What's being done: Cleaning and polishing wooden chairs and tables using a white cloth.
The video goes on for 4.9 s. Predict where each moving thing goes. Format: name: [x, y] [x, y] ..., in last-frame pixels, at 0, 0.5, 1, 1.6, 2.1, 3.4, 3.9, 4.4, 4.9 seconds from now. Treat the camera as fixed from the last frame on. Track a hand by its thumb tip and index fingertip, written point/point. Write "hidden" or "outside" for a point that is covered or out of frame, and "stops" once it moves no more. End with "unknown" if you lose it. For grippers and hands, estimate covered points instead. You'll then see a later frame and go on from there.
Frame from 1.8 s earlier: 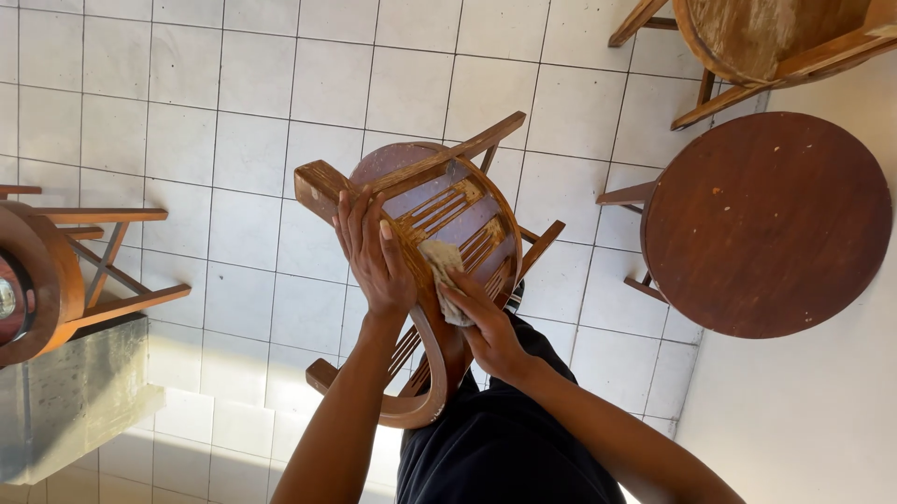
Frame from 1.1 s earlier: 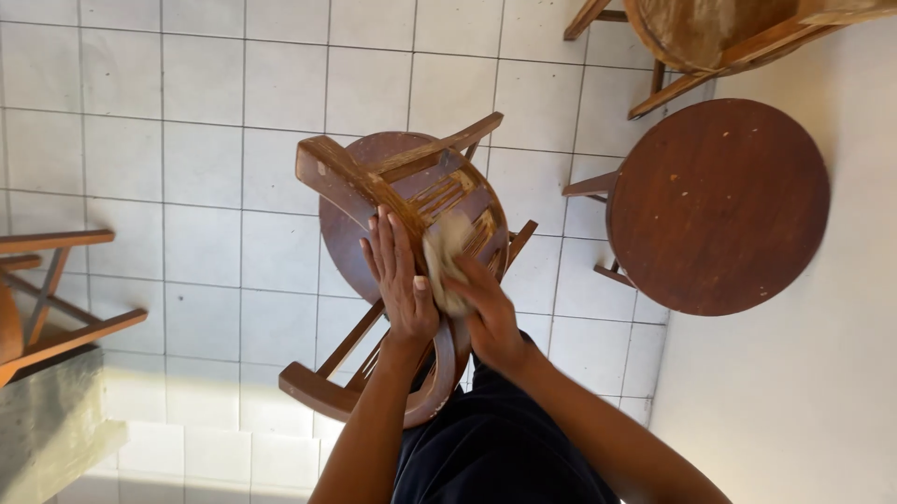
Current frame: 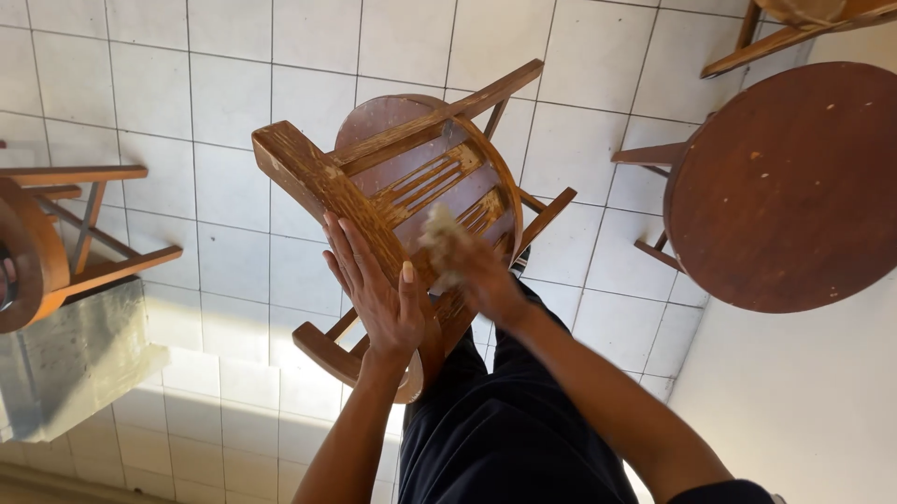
wooden chair with curved slatted backrest: [413, 224] [413, 247] [418, 236] [411, 230] [400, 229] [412, 213] [405, 210] [417, 200] [433, 177]
crumpled white cloth: [442, 241] [450, 249] [460, 248] [490, 173] [454, 133] [439, 154] [475, 161] [494, 146] [478, 218]
left hand: [403, 263]/[341, 220] [405, 294]/[343, 255] [408, 290]/[366, 260] [412, 302]/[376, 272] [411, 298]/[375, 267] [398, 236]/[370, 196] [400, 215]/[364, 177] [462, 245]/[397, 198] [472, 276]/[425, 222]
right hand: [451, 270]/[436, 246] [481, 265]/[442, 258] [475, 273]/[451, 263] [502, 185]/[491, 166] [457, 157]/[452, 135] [452, 209]/[430, 171] [482, 205]/[464, 170] [501, 178]/[488, 146] [492, 257]/[484, 222]

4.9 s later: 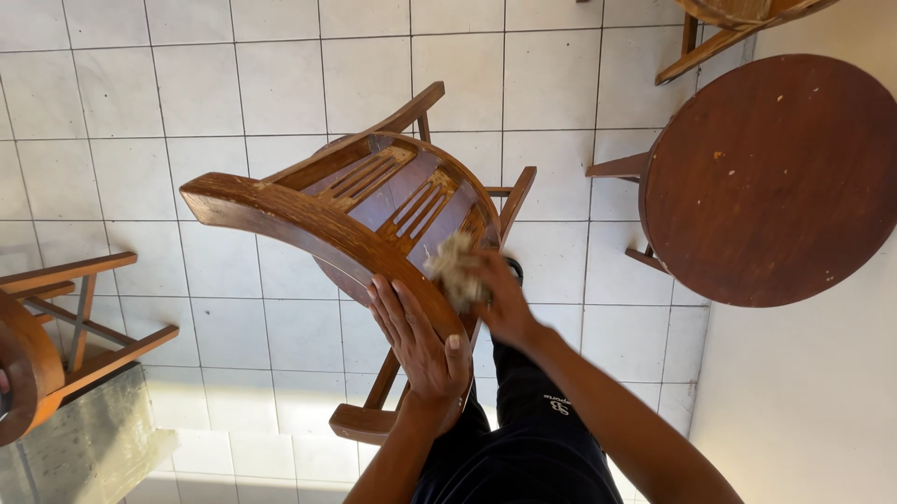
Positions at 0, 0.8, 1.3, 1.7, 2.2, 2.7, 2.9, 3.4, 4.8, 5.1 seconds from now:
wooden chair with curved slatted backrest: [395, 241] [397, 224] [394, 224] [403, 216] [421, 209] [446, 214] [446, 227] [449, 258] [420, 248] [401, 221]
crumpled white cloth: [454, 267] [466, 226] [486, 219] [471, 243] [472, 272] [468, 289] [488, 225] [470, 306] [502, 307] [490, 267]
left hand: [449, 335]/[394, 286] [445, 301]/[389, 255] [458, 300]/[395, 254] [451, 292]/[405, 248] [458, 284]/[417, 241] [458, 280]/[431, 236] [454, 285]/[428, 242] [452, 300]/[428, 254] [437, 401]/[421, 330] [437, 386]/[421, 333]
right hand: [474, 304]/[460, 270] [465, 251]/[470, 228] [491, 238]/[492, 212] [496, 268]/[474, 249] [482, 297]/[474, 269] [474, 326]/[469, 299] [492, 255]/[504, 231] [468, 340]/[465, 319] [470, 313]/[490, 301] [457, 270]/[483, 251]

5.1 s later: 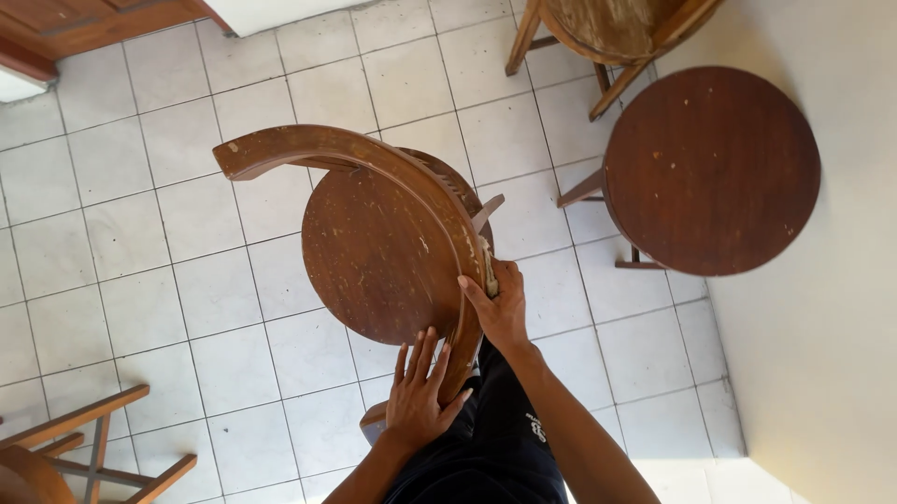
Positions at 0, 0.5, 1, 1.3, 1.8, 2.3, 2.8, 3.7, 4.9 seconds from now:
wooden chair with curved slatted backrest: [404, 249] [333, 194] [289, 140] [251, 112] [228, 91] [230, 83] [234, 85] [255, 92] [261, 98]
crumpled white cloth: [488, 270] [420, 194] [375, 194] [373, 179] [358, 164] [335, 149] [379, 148] [382, 237] [351, 213]
left hand: [470, 395]/[443, 342] [394, 285]/[368, 246] [340, 213]/[314, 174] [287, 172]/[261, 128] [246, 136]/[222, 91] [226, 122]/[203, 78] [218, 123]/[194, 81] [231, 124]/[206, 79] [257, 126]/[233, 83]
right hand: [461, 277]/[479, 260] [423, 195]/[419, 193] [371, 215]/[375, 211] [378, 194]/[373, 189] [362, 181]/[357, 169] [338, 172]/[331, 154] [375, 167]/[377, 163] [375, 237]/[381, 239] [341, 218]/[356, 207]

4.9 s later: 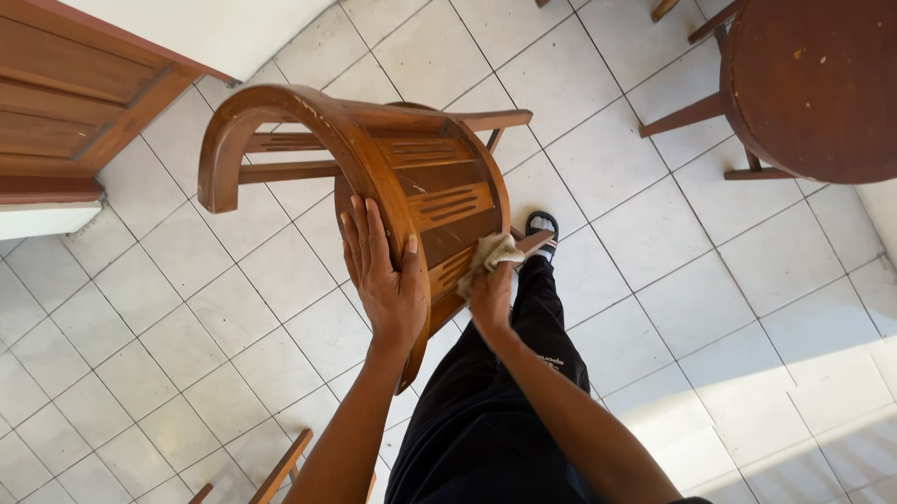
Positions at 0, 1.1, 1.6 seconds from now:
crumpled white cloth: [489, 259] [459, 335] hidden
left hand: [413, 240]/[369, 203] [427, 233]/[383, 195] [453, 231]/[440, 176]
right hand: [482, 268]/[491, 250] [465, 334]/[462, 325] [445, 319]/[495, 279]

